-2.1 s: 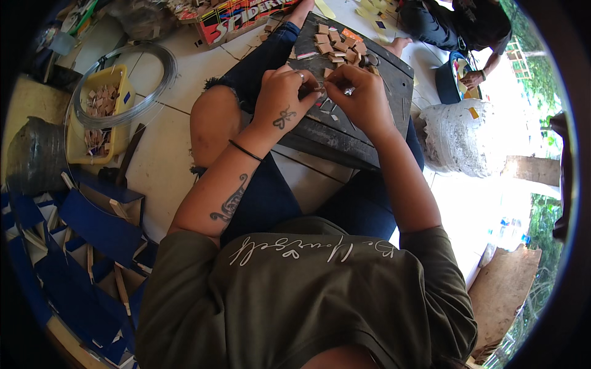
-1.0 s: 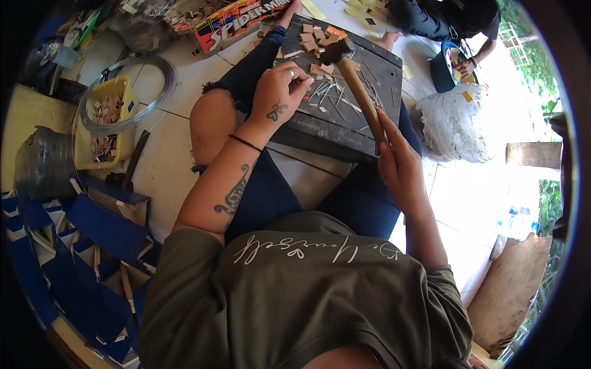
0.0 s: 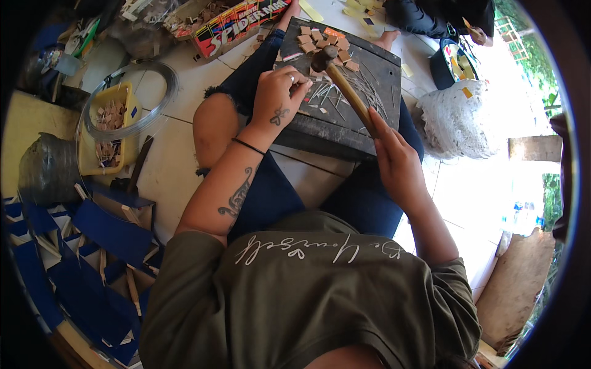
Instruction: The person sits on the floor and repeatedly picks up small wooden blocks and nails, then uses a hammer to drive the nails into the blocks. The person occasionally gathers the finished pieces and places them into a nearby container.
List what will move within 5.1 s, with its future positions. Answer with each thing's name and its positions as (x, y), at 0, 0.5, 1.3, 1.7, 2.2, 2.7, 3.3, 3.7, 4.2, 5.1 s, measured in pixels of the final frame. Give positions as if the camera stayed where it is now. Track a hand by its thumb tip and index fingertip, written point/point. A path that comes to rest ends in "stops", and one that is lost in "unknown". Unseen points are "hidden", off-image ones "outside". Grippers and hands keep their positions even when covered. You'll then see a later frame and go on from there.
wooden-handled hammer: (351, 95) (353, 93) (392, 86) stops
thin metal nail: hidden hidden hidden hidden hidden hidden (336, 81) (313, 79) (309, 80) (305, 78)
left hand: (312, 84)/(305, 87) (310, 83)/(304, 86) (246, 78)/(245, 79) (98, 109)/(84, 106) (310, 64)/(306, 55) (315, 53)/(318, 42) (304, 89)/(305, 83) (304, 89)/(303, 84) (304, 89)/(303, 84) (307, 83)/(304, 79)
right hand: (377, 144)/(373, 107) (378, 142)/(376, 104) (397, 110)/(402, 89) (367, 105)/(376, 86) (366, 87)/(368, 87) (368, 81)/(365, 72) (338, 80)/(340, 76) (316, 77)/(319, 71) (314, 79)/(317, 75) (308, 80)/(312, 73)

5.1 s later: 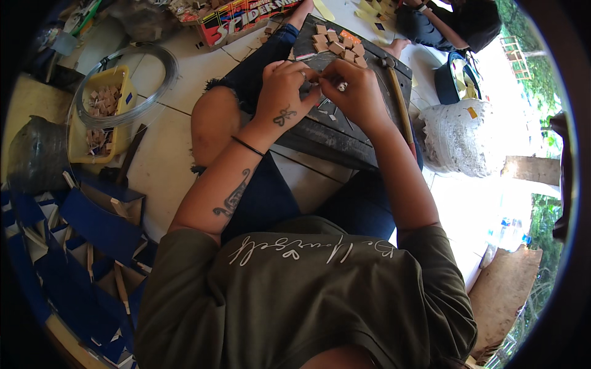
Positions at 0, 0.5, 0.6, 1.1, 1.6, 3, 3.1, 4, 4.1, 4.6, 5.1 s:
wooden-handled hammer: (401, 103) (402, 105) (402, 102) (372, 115) (369, 109) (399, 106) stops
small wooden block: (327, 75) (327, 75) (327, 75) (327, 75) (327, 75) (327, 75) (327, 75) (315, 79) (312, 79) (311, 87) (310, 88)
thin metal nail: hidden hidden hidden hidden hidden hidden hidden (364, 87) (356, 82) (325, 85) (319, 82)
left hand: (318, 86)/(316, 82) (320, 83)/(313, 84) (319, 82)/(312, 83) (318, 84)/(312, 84) (318, 84)/(312, 85) (92, 95)/(83, 93) (123, 68)/(115, 57) (310, 84)/(309, 77) (310, 86)/(308, 79) (309, 93)/(310, 86) (310, 92)/(310, 86)
right hand: (320, 84)/(325, 77) (403, 125)/(411, 110) (403, 128)/(406, 110) (380, 158)/(384, 122) (380, 154)/(383, 120) (373, 111)/(380, 99) (366, 107)/(372, 97) (367, 90)/(365, 82) (358, 86)/(356, 72) (327, 85)/(329, 68) (323, 79)/(327, 75)

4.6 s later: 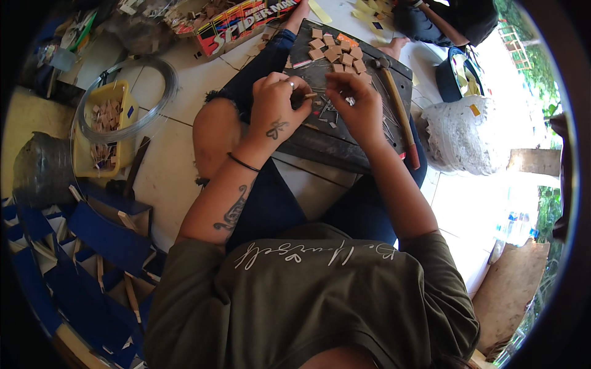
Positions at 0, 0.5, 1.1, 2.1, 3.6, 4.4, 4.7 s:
wooden-handled hammer: (400, 109) (400, 109) (400, 109) (400, 109) (365, 117) (362, 109) (373, 102)
left hand: (308, 100)/(308, 93) (309, 100)/(309, 94) (310, 99)/(309, 93) (314, 91)/(310, 89) stops
right hand: (326, 92)/(327, 74) (322, 87)/(325, 82) (321, 87)/(324, 83) (339, 87)/(349, 67) (387, 167)/(388, 135) (387, 157)/(384, 125) (390, 153)/(390, 121)

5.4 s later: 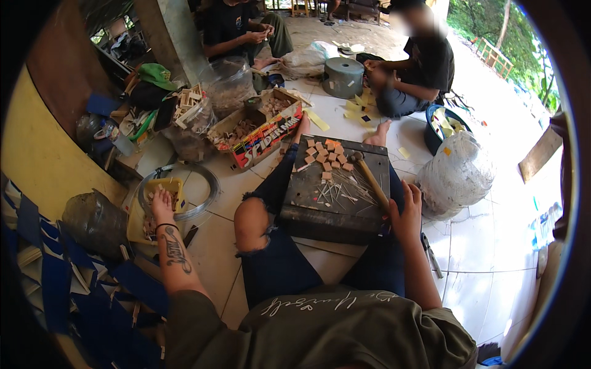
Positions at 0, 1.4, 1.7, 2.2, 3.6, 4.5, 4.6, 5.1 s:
wooden-handled hammer: (372, 182) (367, 166) stops
black box work surface: (334, 189) (345, 176) (356, 185) (345, 182) (335, 171) (334, 185) stops
left hand: (157, 189)/(161, 188) (298, 206)/(288, 166) (256, 209)/(235, 183) (278, 263)/(253, 244) (283, 170)/(283, 166) (291, 190)/(278, 174) (299, 175)/(290, 160) (311, 181)/(310, 173)
right hand: (392, 203)/(404, 182) (348, 208)/(371, 195) (363, 204)/(377, 195) (363, 208)/(376, 199) (400, 191)/(408, 175) (356, 177)/(356, 175) (357, 180)/(357, 177) (358, 188)/(358, 182)

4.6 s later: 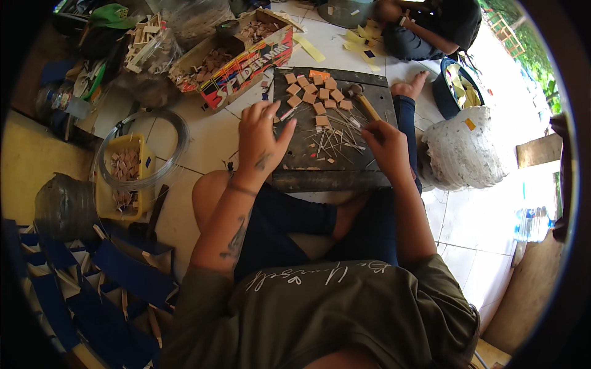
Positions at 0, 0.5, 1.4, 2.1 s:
thin metal nail: hidden (363, 149) (308, 130) (307, 130)
left hand: (291, 123)/(278, 103) (307, 134)/(307, 123) (305, 138)/(302, 133) (305, 138)/(302, 133)
right hand: (365, 135)/(366, 130) (366, 146)/(367, 139) (312, 126)/(315, 119) (311, 127)/(312, 121)

